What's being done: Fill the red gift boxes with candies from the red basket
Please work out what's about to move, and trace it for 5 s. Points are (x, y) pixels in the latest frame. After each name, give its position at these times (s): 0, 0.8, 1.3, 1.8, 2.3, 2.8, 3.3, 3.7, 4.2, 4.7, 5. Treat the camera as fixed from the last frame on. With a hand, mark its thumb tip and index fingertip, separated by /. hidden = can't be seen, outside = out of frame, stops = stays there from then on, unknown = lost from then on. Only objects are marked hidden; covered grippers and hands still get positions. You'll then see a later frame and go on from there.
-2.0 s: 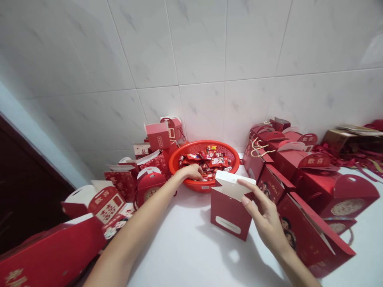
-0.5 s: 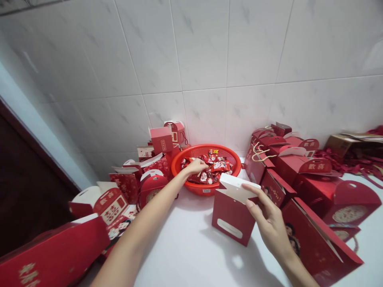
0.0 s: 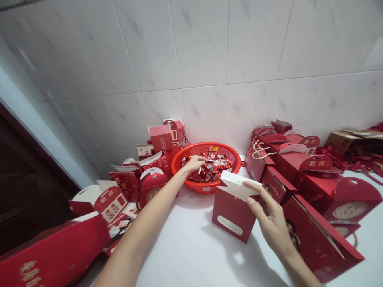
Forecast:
flat red gift box with oval window: (235, 210) (235, 216) (236, 216) (236, 216) (236, 216) (236, 215) (236, 215) (236, 218) (236, 220) (235, 222) (234, 223)
handful of red wrapped candies: (205, 171) (224, 171) (224, 183) hidden hidden hidden hidden hidden hidden hidden hidden
handful of red wrapped candies: hidden hidden hidden hidden hidden (195, 171) (205, 158) (229, 190) (230, 190) (232, 194) hidden
left hand: (204, 166)/(211, 162) (222, 164)/(231, 161) (243, 173)/(251, 175) (244, 164)/(248, 165) (194, 183)/(197, 178) (193, 180)/(199, 172) (212, 163)/(214, 150) (231, 191)/(239, 174) (225, 184)/(235, 176) (226, 193)/(236, 178) (232, 191)/(233, 176)

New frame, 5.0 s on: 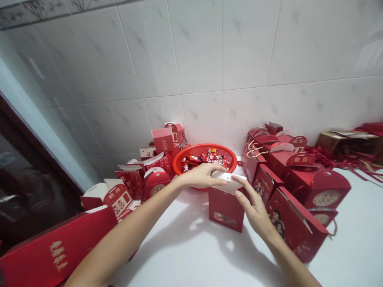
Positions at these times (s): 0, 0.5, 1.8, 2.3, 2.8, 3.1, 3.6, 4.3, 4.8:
flat red gift box with oval window: (226, 205) (226, 205) hidden (360, 211) (361, 202) stops
small red gift box with cord handles: (157, 184) (157, 184) (157, 184) (157, 184) (158, 188) (173, 198) (237, 232) (216, 214) (212, 214)
left hand: (227, 184)/(229, 172) (217, 192)/(220, 183) (224, 177)/(226, 177) (145, 162)/(146, 160) (154, 184)/(154, 180) (172, 185)/(170, 186) (233, 227)/(227, 229) (224, 230)/(211, 225) (217, 184)/(208, 187)

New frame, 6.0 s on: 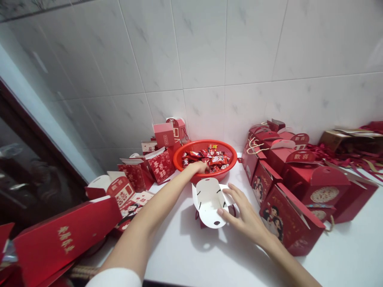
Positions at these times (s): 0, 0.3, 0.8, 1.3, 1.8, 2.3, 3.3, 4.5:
handful of red wrapped candies: hidden hidden hidden hidden hidden (204, 157) (213, 164) (211, 206)
left hand: (206, 177)/(209, 175) (203, 178)/(208, 179) (210, 165)/(209, 166) (205, 158)/(205, 157) (208, 168)/(206, 165) (207, 154)/(206, 158) (221, 162)/(219, 166) (221, 188)/(217, 188)

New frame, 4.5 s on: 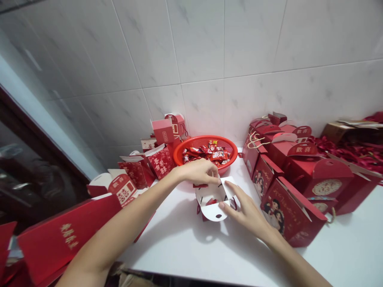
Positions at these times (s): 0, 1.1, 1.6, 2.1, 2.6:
small red gift box with cord handles: (214, 201) (217, 196) (219, 198) stops
left hand: (221, 183)/(217, 183) (211, 182)/(214, 177) (217, 186)/(213, 176) (223, 190)/(212, 190) (221, 194)/(210, 189)
right hand: (222, 202)/(223, 182) (227, 198)/(230, 177) (226, 197)/(226, 183) (228, 191)/(230, 180) (217, 203)/(226, 178)

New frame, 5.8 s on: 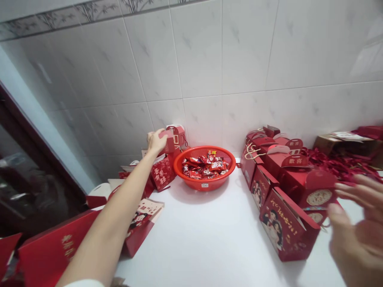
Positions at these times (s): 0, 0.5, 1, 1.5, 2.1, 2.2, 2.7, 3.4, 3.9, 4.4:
red house-shaped gift box: (165, 142) (161, 142) (206, 180) (222, 219) (216, 214) (215, 216) (210, 214) stops
left hand: (166, 136)/(165, 130) (156, 133)/(157, 136) (211, 159)/(211, 156) (206, 195)/(222, 196) (197, 204)/(208, 195) (195, 208)/(207, 197) (202, 173)/(203, 174) (204, 166)/(201, 168) (193, 177)/(198, 177) (201, 183)/(203, 181)

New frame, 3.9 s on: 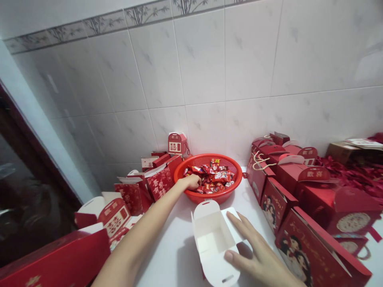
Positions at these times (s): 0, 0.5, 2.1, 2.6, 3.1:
left hand: (196, 189)/(201, 189) (205, 197)/(207, 194) unknown

